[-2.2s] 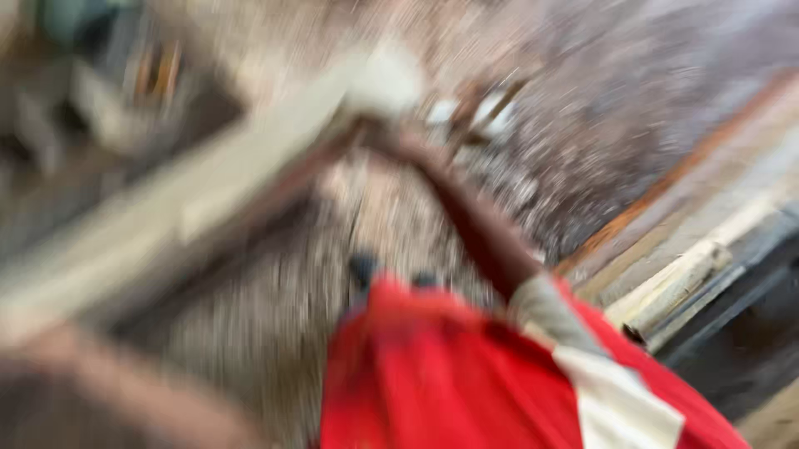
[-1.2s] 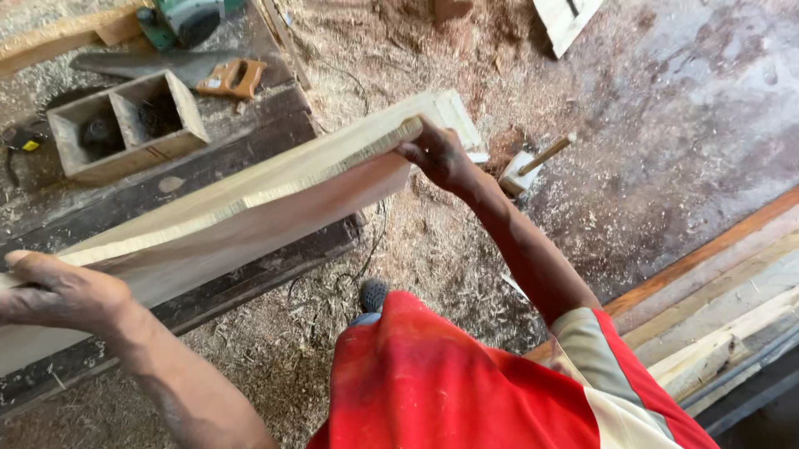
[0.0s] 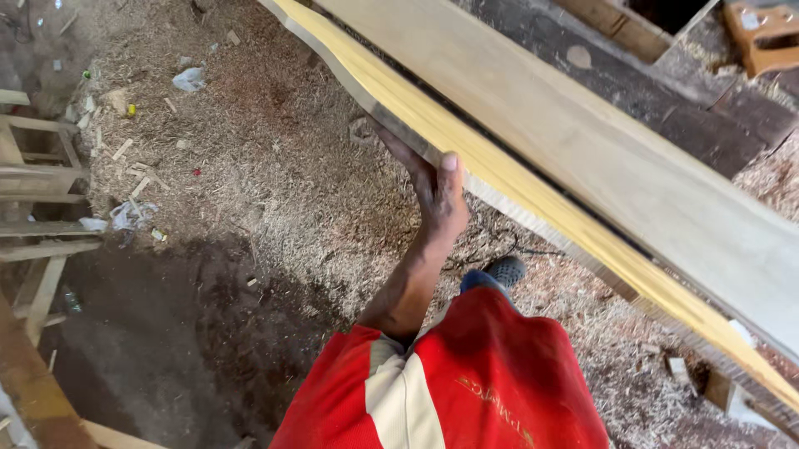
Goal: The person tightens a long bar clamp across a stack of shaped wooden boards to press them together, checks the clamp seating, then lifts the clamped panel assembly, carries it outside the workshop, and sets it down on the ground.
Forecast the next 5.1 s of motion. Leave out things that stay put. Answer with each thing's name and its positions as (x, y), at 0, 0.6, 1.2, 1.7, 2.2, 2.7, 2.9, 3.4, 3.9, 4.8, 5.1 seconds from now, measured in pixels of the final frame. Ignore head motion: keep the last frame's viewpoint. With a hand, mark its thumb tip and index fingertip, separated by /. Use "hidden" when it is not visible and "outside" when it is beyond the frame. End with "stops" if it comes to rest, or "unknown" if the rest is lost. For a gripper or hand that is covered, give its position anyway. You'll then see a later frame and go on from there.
pale wooden panel with a curved edge: (481, 175) (485, 176) (481, 176) (485, 178) (486, 181) (485, 180) (484, 178) (477, 179) (444, 141) (475, 233) (497, 333)
left hand: (451, 157)/(364, 120) (435, 160)/(368, 106) (434, 167)/(363, 111) (436, 170)/(365, 114) (439, 172)/(369, 118) (433, 175)/(371, 115) (433, 172)/(370, 114) (410, 148)/(354, 109) (396, 126)/(353, 83) (475, 216)/(510, 218) (488, 203)/(513, 216)
right hand: (681, 342)/(798, 335) (557, 232)/(573, 229) (560, 226)/(566, 227) (558, 229)/(566, 227) (561, 231)/(568, 229) (560, 231)/(568, 226) (558, 231)/(567, 224) (560, 238)/(568, 230) (523, 210)/(531, 180) (624, 410)/(632, 369) outside

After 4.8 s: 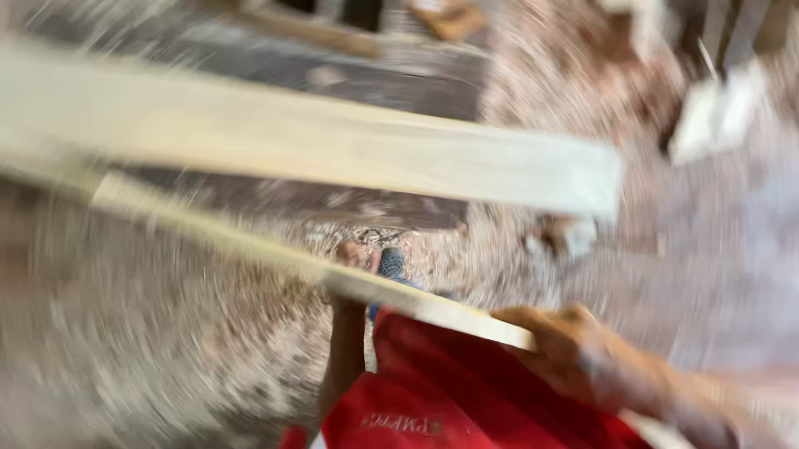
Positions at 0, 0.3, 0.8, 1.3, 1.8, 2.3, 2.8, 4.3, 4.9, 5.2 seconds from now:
pale wooden panel with a curved edge: (337, 277) (408, 346) (553, 331) (777, 321) outside outside outside outside outside outside
left hand: (329, 253)/(358, 235) (332, 235)/(359, 231) (425, 234)/(437, 228) (647, 259)/(647, 261) (763, 292)/(757, 294) outside outside outside outside outside
right hand: (516, 351)/(503, 318) (546, 408)/(560, 398) (746, 428)/(752, 416) outside outside outside outside outside outside outside

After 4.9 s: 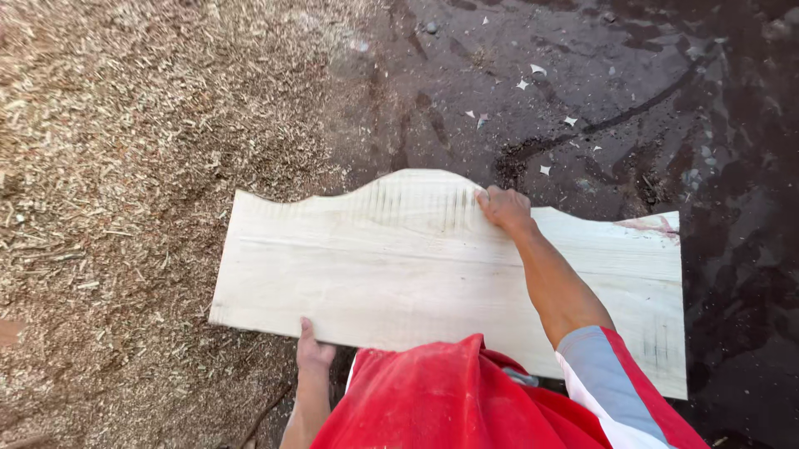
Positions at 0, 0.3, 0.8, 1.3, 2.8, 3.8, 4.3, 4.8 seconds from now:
pale wooden panel with a curved edge: (443, 272) (457, 191) (479, 106) (446, 3) outside outside outside outside
left hand: (302, 315)/(315, 304) (326, 223)/(337, 220) (348, 104)/(364, 114) (333, 53)/(342, 64) outside outside outside outside
right hand: (479, 193)/(491, 200) (489, 123)/(502, 132) (505, 22)/(518, 32) outside outside outside outside outside

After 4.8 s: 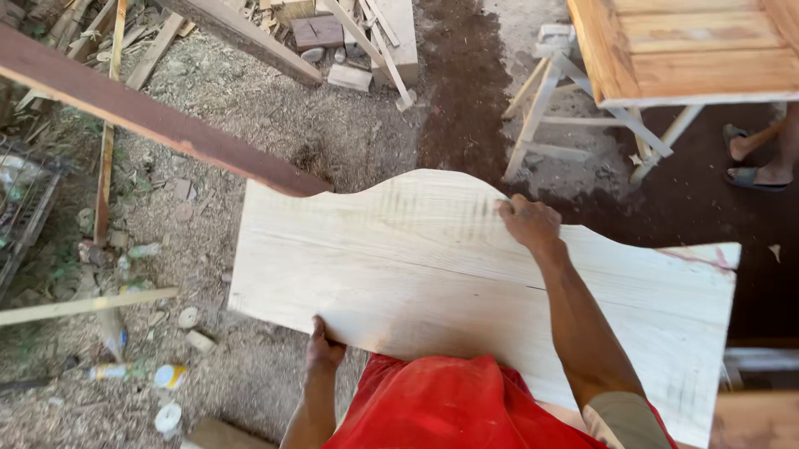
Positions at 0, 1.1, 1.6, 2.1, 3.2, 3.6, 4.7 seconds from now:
pale wooden panel with a curved edge: (462, 281) (533, 18) outside outside outside outside outside
left hand: (311, 311)/(328, 304) (411, 41)/(418, 46) outside outside outside outside outside
right hand: (498, 200)/(513, 206) outside outside outside outside outside outside

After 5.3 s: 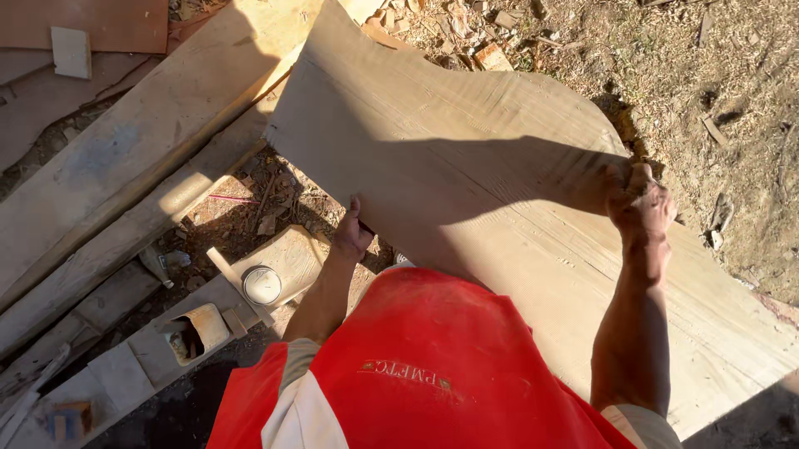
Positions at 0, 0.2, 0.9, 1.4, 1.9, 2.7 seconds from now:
pale wooden panel with a curved edge: (512, 206) (484, 123) outside outside outside outside
left hand: (350, 196)/(368, 189) (328, 173)/(345, 164) (291, 77)/(301, 72) (277, 98)/(288, 93) (281, 77)/(292, 83) (271, 64)/(271, 81)
right hand: (610, 166)/(628, 179) (545, 49)/(567, 55) outside outside unknown

